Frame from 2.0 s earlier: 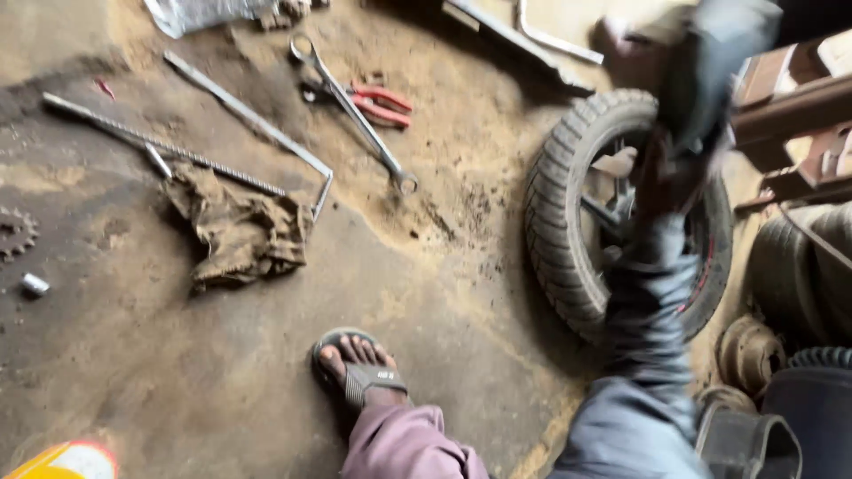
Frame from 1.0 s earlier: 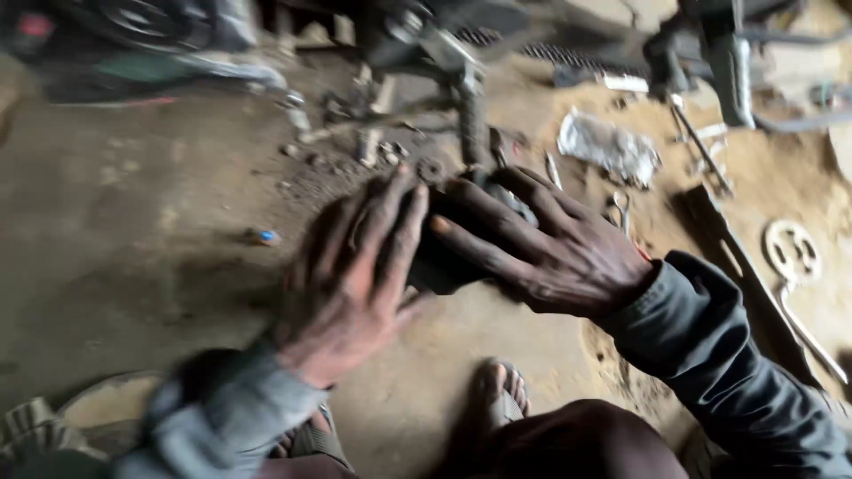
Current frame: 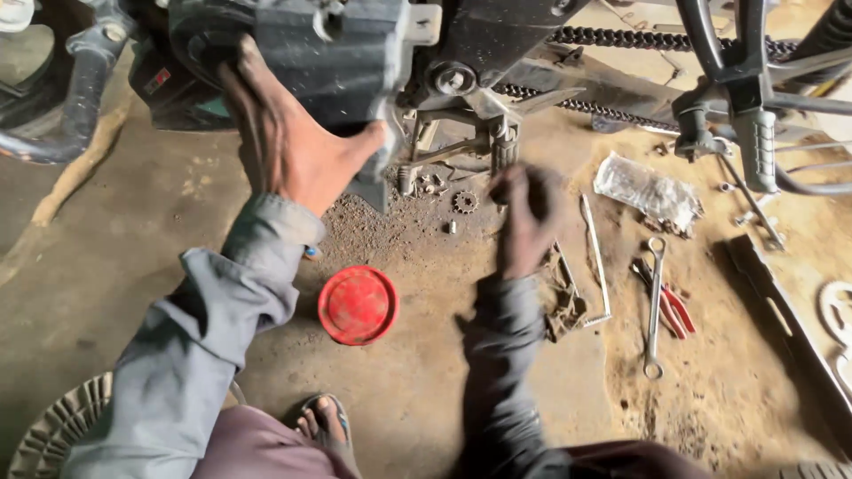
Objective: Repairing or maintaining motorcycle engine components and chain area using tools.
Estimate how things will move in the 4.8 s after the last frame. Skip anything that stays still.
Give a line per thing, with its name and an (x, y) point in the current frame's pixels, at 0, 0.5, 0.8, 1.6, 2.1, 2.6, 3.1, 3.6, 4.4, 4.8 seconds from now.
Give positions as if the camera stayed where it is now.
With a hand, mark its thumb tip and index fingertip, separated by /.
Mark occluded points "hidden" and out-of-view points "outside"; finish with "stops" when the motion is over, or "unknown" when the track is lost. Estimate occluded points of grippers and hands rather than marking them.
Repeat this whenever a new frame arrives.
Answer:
dark grey engine sprocket cover: (333, 73) (328, 54) (333, 42) (362, 47) (378, 51) (385, 55) (380, 51) (379, 55) (381, 72) (387, 76)
left hand: (377, 125)/(239, 42) (375, 105)/(244, 42) (376, 87)/(252, 24) (374, 80)/(289, 19) (362, 78)/(315, 23) (357, 80)/(327, 33) (368, 102)/(320, 17) (364, 106)/(316, 38) (358, 100)/(309, 13) (359, 74)/(319, 38)
right hand: (513, 168)/(510, 161) (394, 184)/(399, 170) (386, 159)/(394, 144) (386, 128)/(390, 120) (389, 127)/(389, 123) (394, 137)/(397, 126) (398, 129)/(400, 121) (396, 126)/(406, 117) (348, 201)/(371, 160) (342, 188)/(367, 162)

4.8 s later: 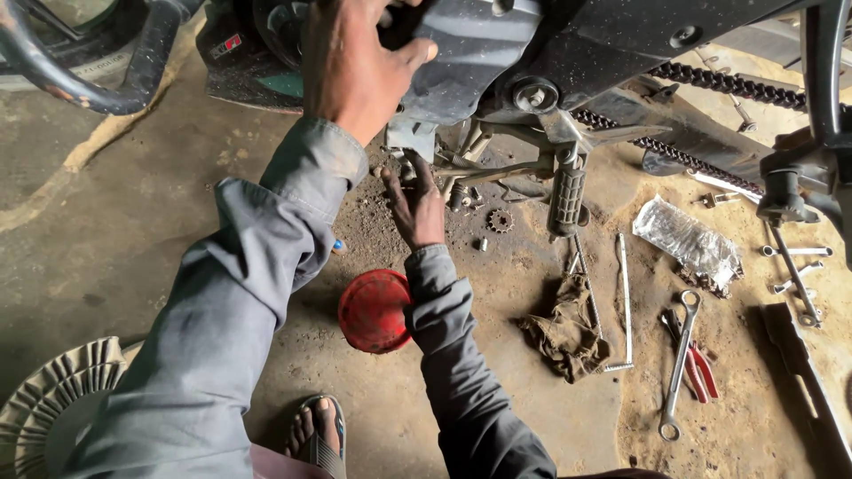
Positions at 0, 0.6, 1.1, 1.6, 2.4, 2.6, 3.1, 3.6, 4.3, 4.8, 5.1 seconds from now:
dark grey engine sprocket cover: (466, 56) (463, 51) (459, 54) (454, 54) (462, 52) (459, 52) (463, 50) (456, 53) (449, 50) (465, 51) (463, 46)
left hand: (436, 50)/(406, 5) (429, 53)/(410, 7) (421, 69)/(405, 1) (417, 53)/(399, 12) (440, 96)/(405, 6) (436, 89)/(402, 4) (439, 96)/(417, 14) (439, 80)/outside (438, 78)/outside (413, 89)/(410, 9) (437, 101)/(447, 55)
right hand: (386, 171)/(413, 149) (409, 174)/(406, 145) (448, 157)/(457, 137) (448, 132)/(455, 127) (467, 153)/(473, 143) (534, 160)/(534, 152) (534, 165)/(574, 150) (459, 165)/(474, 136) (449, 163)/(455, 141) (449, 166)/(457, 150) (478, 194)/(483, 185)

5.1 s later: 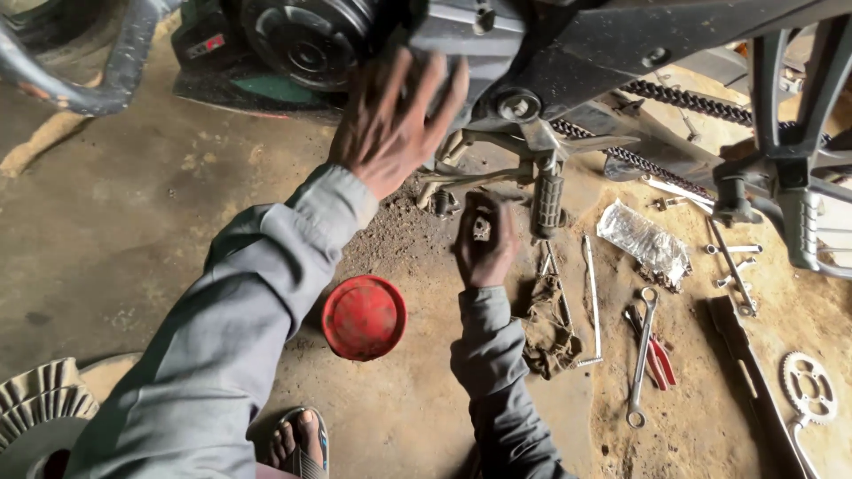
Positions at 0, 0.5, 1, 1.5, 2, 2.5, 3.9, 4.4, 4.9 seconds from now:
dark grey engine sprocket cover: (463, 56) (432, 70) (433, 86) (420, 77) (414, 74) (416, 78) (396, 87) (392, 85) (409, 81)
left hand: (431, 109)/(446, 64) (401, 167)/(363, 158) (412, 148)/(391, 135) (402, 136)/(387, 143) (398, 130)/(382, 128) (388, 139)/(370, 137) (391, 145)/(373, 141) (366, 128)/(344, 113) (376, 120)/(359, 103)
right hand: (471, 201)/(476, 192) (499, 98)/(512, 69) (451, 96)/outside (438, 81)/outside (428, 65)/(451, 5) (528, 62)/(521, 38) unknown

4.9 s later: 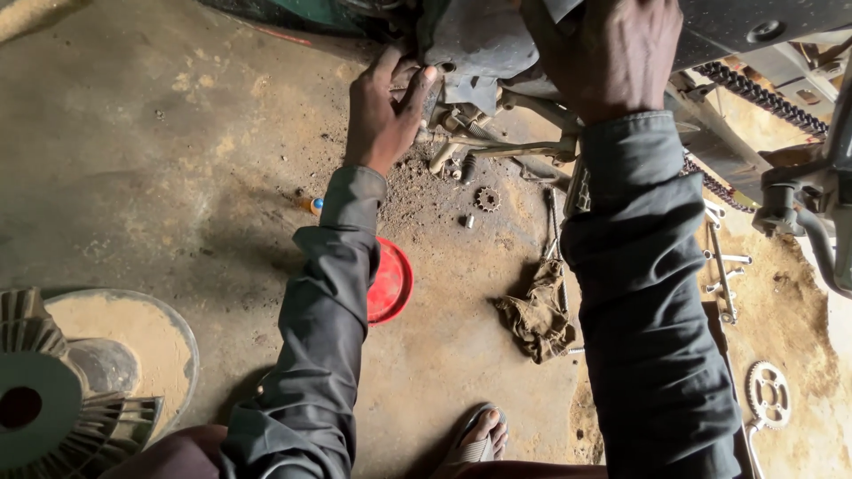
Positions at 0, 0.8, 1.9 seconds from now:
dark grey engine sprocket cover: (479, 33) (490, 30) (541, 20)
left hand: (429, 75)/(409, 50) (434, 70)/(404, 31) (512, 18)/outside

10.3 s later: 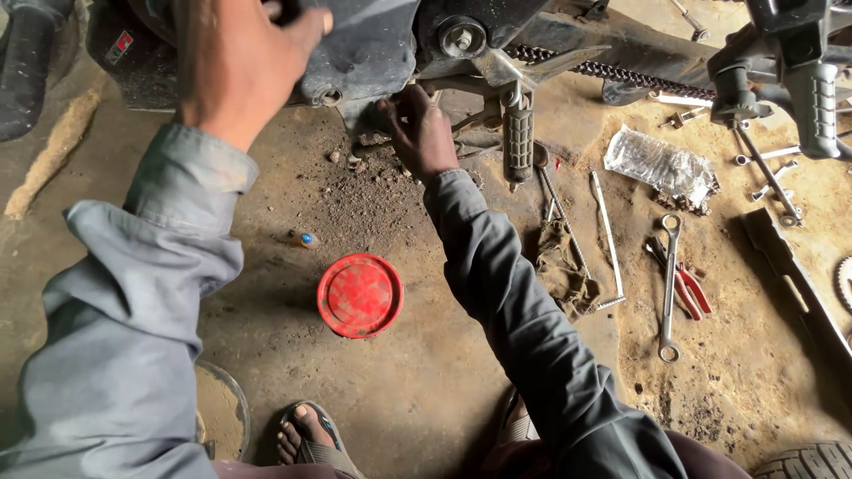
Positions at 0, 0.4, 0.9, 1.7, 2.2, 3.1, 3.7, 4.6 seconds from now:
dark grey engine sprocket cover: (357, 47) (362, 40) (369, 36) (380, 38) (381, 30) (373, 22) (367, 46) (374, 49)
left hand: (321, 14)/outside (330, 48)/outside (353, 71)/outside (350, 52)/outside (361, 62)/outside (367, 78)/outside (354, 85)/outside (361, 88)/outside
right hand: (385, 106)/(389, 100) (388, 109)/(394, 95) (389, 110)/(393, 96) (397, 112)/(417, 80) (423, 95)/(432, 84) (425, 80)/(433, 81) (406, 135)/(424, 130) (447, 143)/(432, 119)

